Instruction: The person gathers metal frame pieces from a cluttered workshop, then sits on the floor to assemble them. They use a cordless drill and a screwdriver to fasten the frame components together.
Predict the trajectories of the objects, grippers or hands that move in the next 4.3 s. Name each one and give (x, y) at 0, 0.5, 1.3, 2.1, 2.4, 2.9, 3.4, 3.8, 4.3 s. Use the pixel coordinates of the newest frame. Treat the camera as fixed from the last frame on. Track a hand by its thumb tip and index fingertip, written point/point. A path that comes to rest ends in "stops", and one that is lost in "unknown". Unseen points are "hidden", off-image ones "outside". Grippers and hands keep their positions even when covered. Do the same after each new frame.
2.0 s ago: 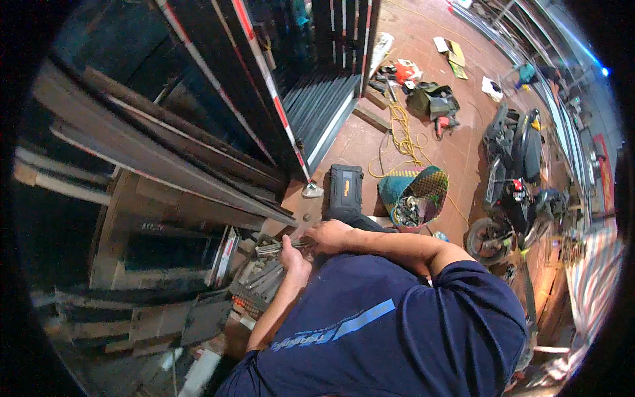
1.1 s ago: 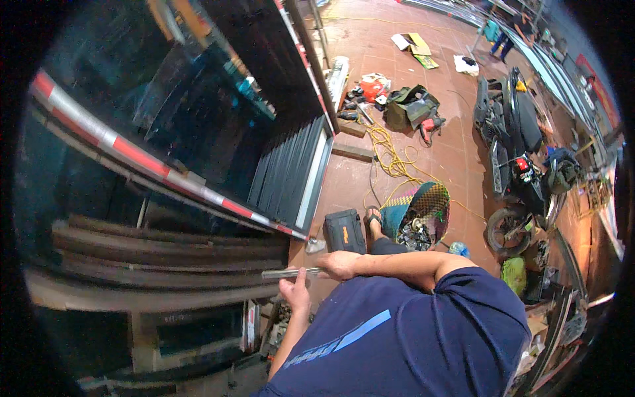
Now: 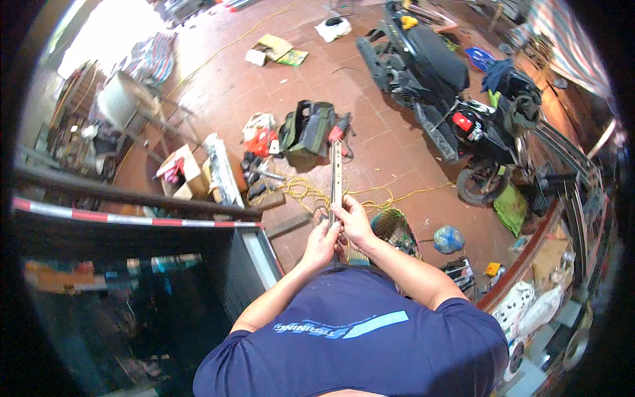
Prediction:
metal friction stay hinge: (336, 184) (327, 115) (370, 47) (402, 17) (388, 1) outside outside outside outside
left hand: (336, 222)/(341, 231) (311, 146)/(310, 160) (362, 51)/(363, 67) (391, 17)/(394, 27) (380, 3)/(383, 11) outside outside outside (384, 4)/(380, 1)
right hand: (333, 205)/(333, 209) (312, 131)/(317, 140) (364, 59)/(362, 63) (396, 20)/(394, 24) (380, 5)/(380, 10) outside outside (402, 0)/(402, 1) (402, 8)/(403, 4)

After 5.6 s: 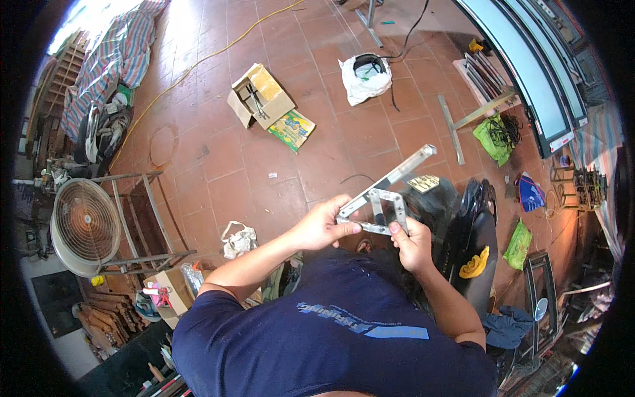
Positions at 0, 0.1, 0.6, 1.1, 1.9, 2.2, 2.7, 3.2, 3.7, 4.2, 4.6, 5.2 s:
metal friction stay hinge: (382, 197) (387, 187) (438, 108) (497, 127) (536, 179) (553, 214) (559, 242) (552, 205) (556, 204) (558, 203) (581, 209) (584, 230)
left hand: (360, 229)/(354, 221) (364, 218)/(359, 210) (413, 136)/(410, 124) (473, 125)/(476, 120) (523, 154)/(524, 159) (544, 198)/(541, 199) (553, 232)/(551, 233) (551, 203)/(549, 197) (546, 200)/(542, 198) (558, 205)/(557, 202) (580, 211)/(579, 207) (579, 214)/(579, 211)
right hand: (394, 223)/(392, 235) (400, 205)/(397, 216) (453, 110)/(447, 102) (513, 133)/(506, 124) (544, 197)/(540, 183) (559, 220)/(556, 215) (565, 235)/(562, 236) (523, 283)/(518, 286) (541, 279)/(537, 282) (552, 265)/(549, 269) (568, 265)/(565, 268) (568, 260)/(564, 263)

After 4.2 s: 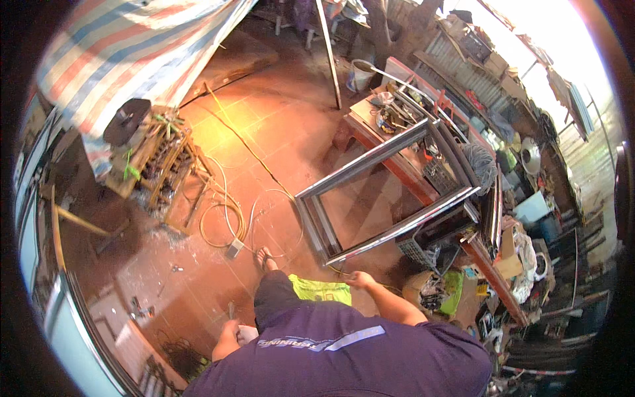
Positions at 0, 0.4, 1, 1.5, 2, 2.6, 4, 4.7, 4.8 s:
metal friction stay hinge: (233, 316) (199, 202) (233, 141) (258, 105) (302, 92) (318, 75) (349, 79) (333, 84) (330, 84)
L-shaped aluminium frame corner: hidden (403, 93) (403, 93) (403, 93) (403, 93) (403, 93) (403, 99) (401, 84) (401, 77)
left hand: (239, 319)/(236, 326) (205, 213)/(199, 218) (211, 197)/(205, 201) (258, 111)/(252, 112) (299, 94)/(292, 94) (320, 76)/(311, 74) (350, 79)/(345, 78) (334, 86)/(331, 87) (332, 86)/(329, 87)
right hand: (345, 286)/(351, 281) (333, 229)/(339, 229) (308, 180)/(314, 185) (331, 128)/(334, 132) (365, 144)/(365, 150) (398, 118)/(393, 125) (404, 106)/(406, 104) (404, 97)/(404, 92) (406, 92)/(405, 87)

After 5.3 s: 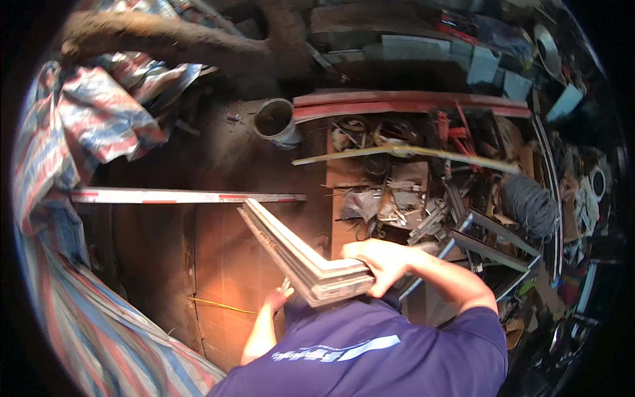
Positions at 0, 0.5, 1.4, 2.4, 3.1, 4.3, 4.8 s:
metal friction stay hinge: (285, 288) (262, 247) (328, 293) (394, 361) (449, 378) outside outside
L-shaped aluminium frame corner: (319, 273) (302, 282) outside outside outside hidden hidden
left hand: (293, 289)/(287, 296) (265, 256)/(255, 257) (313, 294)/(310, 284) (387, 365)/(389, 353) (442, 382)/(443, 376) outside outside
right hand: (371, 293)/(350, 266) (317, 339)/(328, 300) outside outside outside unknown

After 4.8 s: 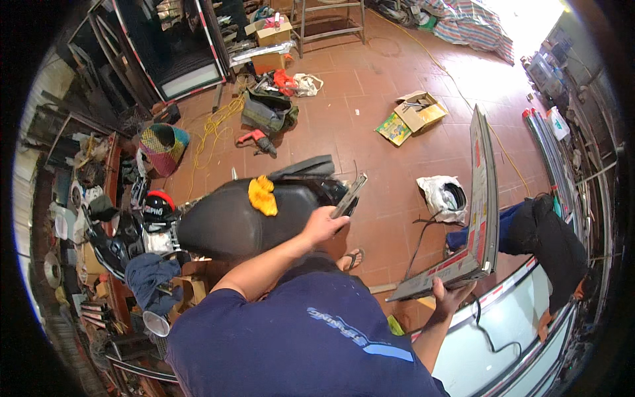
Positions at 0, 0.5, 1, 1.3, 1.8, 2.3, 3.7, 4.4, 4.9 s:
metal friction stay hinge: (346, 199) (401, 147) (391, 83) (367, 77) (352, 109) (342, 70) (362, 96) (340, 117) (344, 121)
L-shaped aluminium frame corner: (480, 253) (467, 204) (454, 130) (433, 94) (379, 69) (336, 65) (350, 100) (336, 111) (336, 111)
green canvas tool bag: (269, 111) (269, 111) (269, 111) (269, 111) (269, 111) (269, 111) (269, 111) (276, 99) (278, 101)
left hand: (346, 220)/(337, 222) (389, 162)/(389, 164) (380, 106)/(380, 108) (357, 100)/(358, 101) (351, 146)/(353, 150) (352, 114)/(354, 115) (376, 109)/(379, 114) (353, 145)/(356, 149) (359, 139)/(359, 148)
right hand: (433, 283)/(474, 270) (464, 215)/(474, 198) (462, 127)/(463, 118) (446, 94)/(441, 86) (394, 54)/(384, 52) (343, 45)/(332, 48) (344, 93)/(344, 95) (298, 106)/(291, 108) (292, 93)/(287, 93)

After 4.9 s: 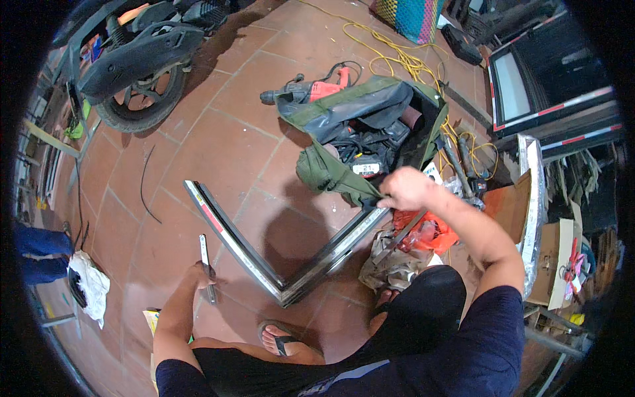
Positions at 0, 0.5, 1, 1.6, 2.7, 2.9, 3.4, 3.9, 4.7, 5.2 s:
metal friction stay hinge: (207, 266) (216, 278) stops
green canvas tool bag: (363, 137) (367, 131) (387, 158) (387, 158) (387, 158) (387, 158) (370, 143) stops
grey and orange cordless drill: (372, 154) (365, 143) (359, 133) (350, 134) (361, 157) (312, 256) (267, 253) (277, 248) (281, 247) (282, 245)
left hand: (214, 283)/(205, 268) (205, 269)/(193, 263) (209, 278)/(200, 273) (225, 278)/(215, 266) (287, 231)/(252, 158) (332, 266)/(310, 198) (267, 261)/(256, 247) (276, 259)/(267, 243) (284, 260)/(276, 240) (283, 257)/(276, 239)
right hand: (383, 206)/(392, 195) (331, 131)/(337, 112) (352, 138)/(351, 126) (344, 131)/(353, 125) (360, 120)/(360, 109) (301, 233)/(306, 218) (388, 189)/(394, 186) (409, 191)/(406, 186) (405, 189)/(402, 178) (409, 167)/(401, 165)

